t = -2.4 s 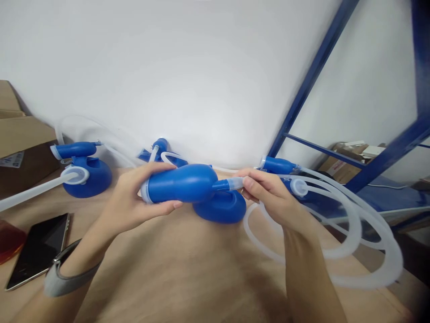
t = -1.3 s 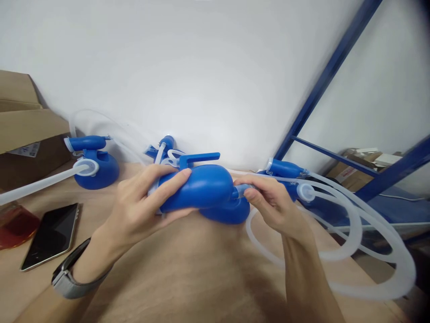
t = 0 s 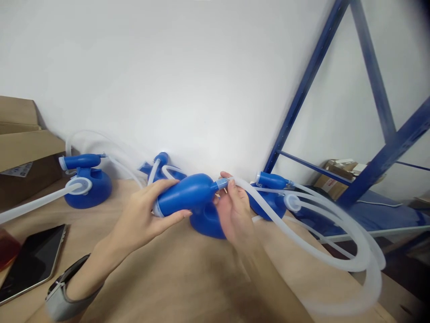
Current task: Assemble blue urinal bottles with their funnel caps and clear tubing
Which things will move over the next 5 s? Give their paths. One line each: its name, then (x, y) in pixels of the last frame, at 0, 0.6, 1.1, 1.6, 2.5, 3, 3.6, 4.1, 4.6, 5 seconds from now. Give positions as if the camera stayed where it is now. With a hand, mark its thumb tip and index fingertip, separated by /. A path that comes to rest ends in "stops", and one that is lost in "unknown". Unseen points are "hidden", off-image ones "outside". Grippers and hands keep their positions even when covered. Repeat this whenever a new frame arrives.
blue funnel cap: (186, 194) (175, 189) (178, 191) (179, 191) (185, 195) (188, 202) (219, 192) (229, 185) stops
blue urinal bottle: (208, 222) (208, 222) (208, 222) (208, 222) (208, 222) (208, 222) (225, 233) (212, 203) (234, 212) (234, 212)
clear corrugated tube: (349, 265) (339, 263) (342, 265) (346, 263) (373, 229) (409, 179) outside (313, 193) stops
small metal hose clamp: (230, 182) (212, 184) (217, 184) (216, 181) (218, 184) (213, 188) (234, 186) (238, 183) (242, 180) (245, 178)
blue urinal bottle: (159, 173) (159, 173) (159, 173) (159, 173) (159, 173) (159, 173) (159, 173) (159, 173) (145, 199) (184, 246)
blue funnel cap: (161, 161) (161, 161) (161, 161) (161, 161) (161, 161) (161, 161) (161, 161) (161, 161) (162, 170) (188, 194)
clear corrugated tube: (152, 175) (152, 175) (152, 175) (152, 175) (152, 175) (152, 175) (152, 175) (152, 175) (146, 255) hidden
white plastic ring: hidden hidden hidden hidden hidden hidden hidden hidden (137, 182) (159, 196)
left hand: (190, 209)/(179, 182) (180, 203)/(169, 175) (183, 205)/(174, 181) (185, 204)/(175, 179) (188, 204)/(178, 188) (185, 192)/(178, 202) (213, 183)/(202, 181) (156, 199)/(150, 185) (179, 225)/(176, 232) (147, 288)/(149, 293)
right hand: (230, 175)/(220, 174) (215, 181)/(210, 177) (214, 185)/(214, 177) (215, 183)/(214, 176) (219, 178)/(219, 175) (221, 197)/(218, 190) (218, 219)/(222, 218) (218, 191)/(219, 189) (184, 214)/(190, 194) (178, 215)/(179, 188)

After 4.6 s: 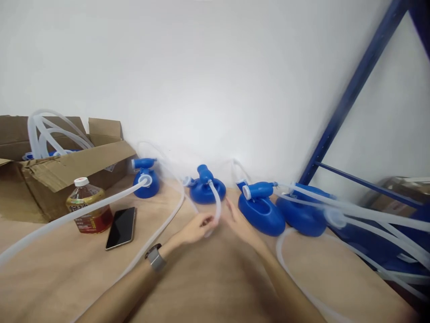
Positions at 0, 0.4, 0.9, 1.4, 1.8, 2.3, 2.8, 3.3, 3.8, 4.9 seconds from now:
blue urinal bottle: (207, 192) (228, 230) (231, 237) (233, 237) (235, 238) (235, 239) (234, 243) (235, 242) (237, 242) (238, 238)
blue funnel cap: (204, 173) (223, 196) (223, 200) (227, 202) (229, 204) (230, 205) (227, 207) (228, 207) (230, 207) (234, 206)
clear corrugated tube: (210, 229) (192, 296) (212, 289) (216, 281) (220, 289) (214, 286) (185, 295) (185, 292) (185, 291) (192, 294)
white plastic ring: (187, 181) (202, 195) (203, 200) (205, 204) (206, 209) (210, 208) (209, 208) (207, 208) (206, 208) (208, 212)
left hand: (220, 220)/(216, 226) (205, 257)/(203, 263) (210, 208)/(209, 213) (197, 191)/(201, 198) (198, 188)/(194, 190) (215, 211)/(199, 214) (212, 214)/(195, 214) (208, 216)/(193, 217) (210, 217)/(195, 215) (205, 222)/(211, 209)
right hand: (221, 212)/(225, 196) (217, 212)/(217, 190) (218, 217)/(220, 195) (222, 218)/(223, 196) (226, 222)/(226, 199) (224, 224)/(227, 197) (223, 224)/(223, 200) (223, 225)/(224, 198) (225, 224)/(226, 198) (229, 223)/(230, 198)

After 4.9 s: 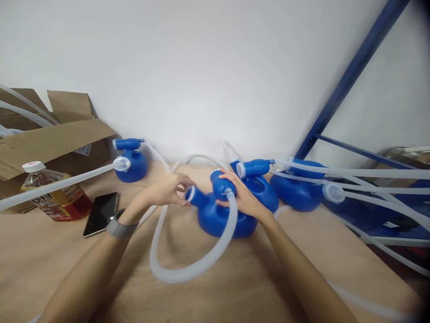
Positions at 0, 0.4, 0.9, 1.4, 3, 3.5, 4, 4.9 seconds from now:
blue urinal bottle: (225, 218) (225, 218) (220, 216) (221, 220) (214, 222) (214, 225) (214, 216) (216, 218)
blue funnel cap: (222, 185) (222, 184) (213, 184) (213, 190) (198, 189) (199, 191) (203, 181) (197, 173)
clear corrugated tube: (171, 276) (171, 276) (170, 283) (172, 299) (167, 277) (175, 277) (150, 276) (208, 299)
white plastic ring: (190, 193) (183, 187) (181, 201) stops
left hand: (189, 204)/(196, 190) (186, 196)/(186, 186) (183, 210)/(188, 197) (214, 171)/(217, 172) (202, 183)/(198, 187) (201, 185)/(194, 187) (196, 192)/(189, 191) (203, 162)/(199, 159)
right hand: (216, 203)/(217, 177) (216, 204)/(217, 178) (219, 205)/(216, 179) (218, 210)/(211, 182) (215, 216)/(215, 190) (217, 220)/(217, 194) (211, 205)/(214, 179) (211, 210)/(210, 179)

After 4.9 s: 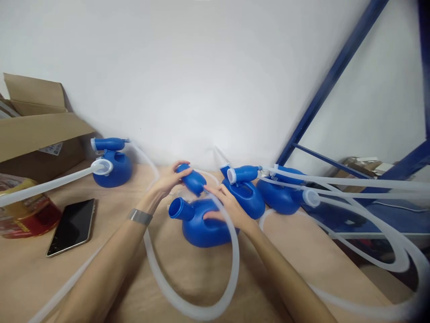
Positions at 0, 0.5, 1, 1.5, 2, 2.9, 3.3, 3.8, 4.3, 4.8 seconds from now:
blue urinal bottle: (208, 224) (210, 220) (210, 220) (210, 220) (210, 220) (210, 219) (214, 217) (218, 220) stops
blue funnel cap: (192, 179) (191, 165) (202, 167) (200, 166) (223, 178) (159, 205) (153, 213) stops
clear corrugated tube: (200, 312) (211, 262) (218, 264) (212, 253) (207, 285) outside stops
white plastic ring: (171, 211) (171, 211) (171, 211) (171, 211) (171, 211) (171, 211) (171, 211) (160, 253) (177, 201) (190, 201)
left hand: (195, 167)/(191, 164) (195, 156)/(186, 146) (200, 161)/(189, 147) (203, 160)/(190, 147) (210, 165)/(197, 157) (171, 191)/(163, 192) (170, 214)/(169, 216) (166, 246)/(187, 232) (189, 202)/(186, 201) (203, 205)/(202, 192)
right hand: (202, 216)/(202, 184) (233, 192)/(229, 183) (236, 184)/(234, 184) (225, 190)/(231, 163) (227, 191)/(243, 202) (207, 209)/(207, 201) (213, 204)/(214, 198) (214, 207)/(216, 198) stops

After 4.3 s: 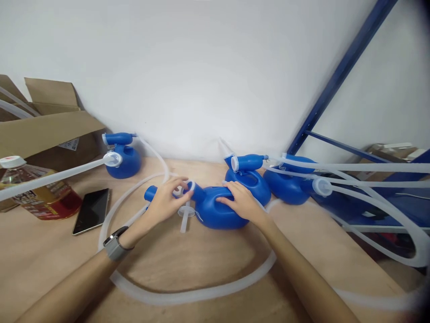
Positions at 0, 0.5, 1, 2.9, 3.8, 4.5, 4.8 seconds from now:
blue funnel cap: (153, 194) (153, 194) (153, 194) (215, 170) (214, 172) (208, 180) (204, 175)
white plastic ring: (180, 189) (193, 191) (197, 189) (190, 191) stops
white plastic funnel insert: hidden hidden hidden hidden (165, 156) (186, 171) (182, 168)
left hand: (192, 191)/(189, 190) (205, 194)/(205, 182) (194, 191)/(198, 177) (158, 186)/(166, 184) (172, 161)/(173, 150) (199, 176)/(193, 155) (184, 164)/(195, 154)
right hand: (217, 198)/(220, 188) (216, 198)/(219, 190) (219, 198)/(224, 194) (216, 185)/(219, 160) (215, 188)/(216, 163) (212, 196)/(208, 167) (209, 193)/(208, 162)

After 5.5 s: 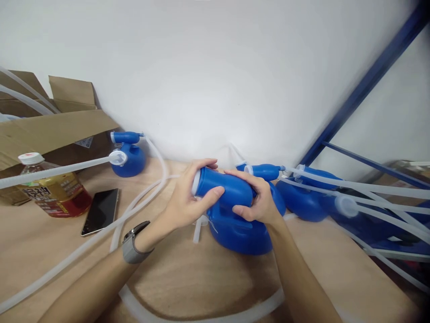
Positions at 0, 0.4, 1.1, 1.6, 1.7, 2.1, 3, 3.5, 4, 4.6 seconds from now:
blue urinal bottle: (241, 231) (241, 231) (239, 228) (241, 231) (247, 236) (251, 238) (251, 242) (250, 243) stops
blue funnel cap: (225, 189) (225, 195) (158, 213) (180, 208) stops
clear corrugated tube: (149, 317) (149, 317) (149, 317) (149, 317) outside outside (279, 322) stops
white plastic ring: hidden hidden (208, 200) (208, 197) (210, 200) (215, 195) hidden hidden hidden hidden
clear tube cap with strap: (200, 223) (200, 223) (200, 223) (201, 218) (205, 221) (196, 189) (221, 194) (223, 191) (221, 193) (224, 190)
left hand: (221, 188)/(215, 162) (220, 196)/(223, 165) (179, 198)/(168, 197) (204, 219)/(202, 220) (212, 231)/(210, 225) (202, 182)/(201, 186) (225, 203)/(222, 187) (225, 201)/(226, 184) (229, 198)/(226, 185) (227, 195)/(224, 184)
right hand: (227, 209)/(221, 171) (227, 213)/(219, 176) (218, 216)/(216, 198) (219, 213)/(221, 199) (226, 230)/(222, 200) (234, 218)/(230, 198) (232, 220)/(222, 200) (232, 209)/(223, 199) (231, 203)/(226, 205) (228, 204)/(222, 201)

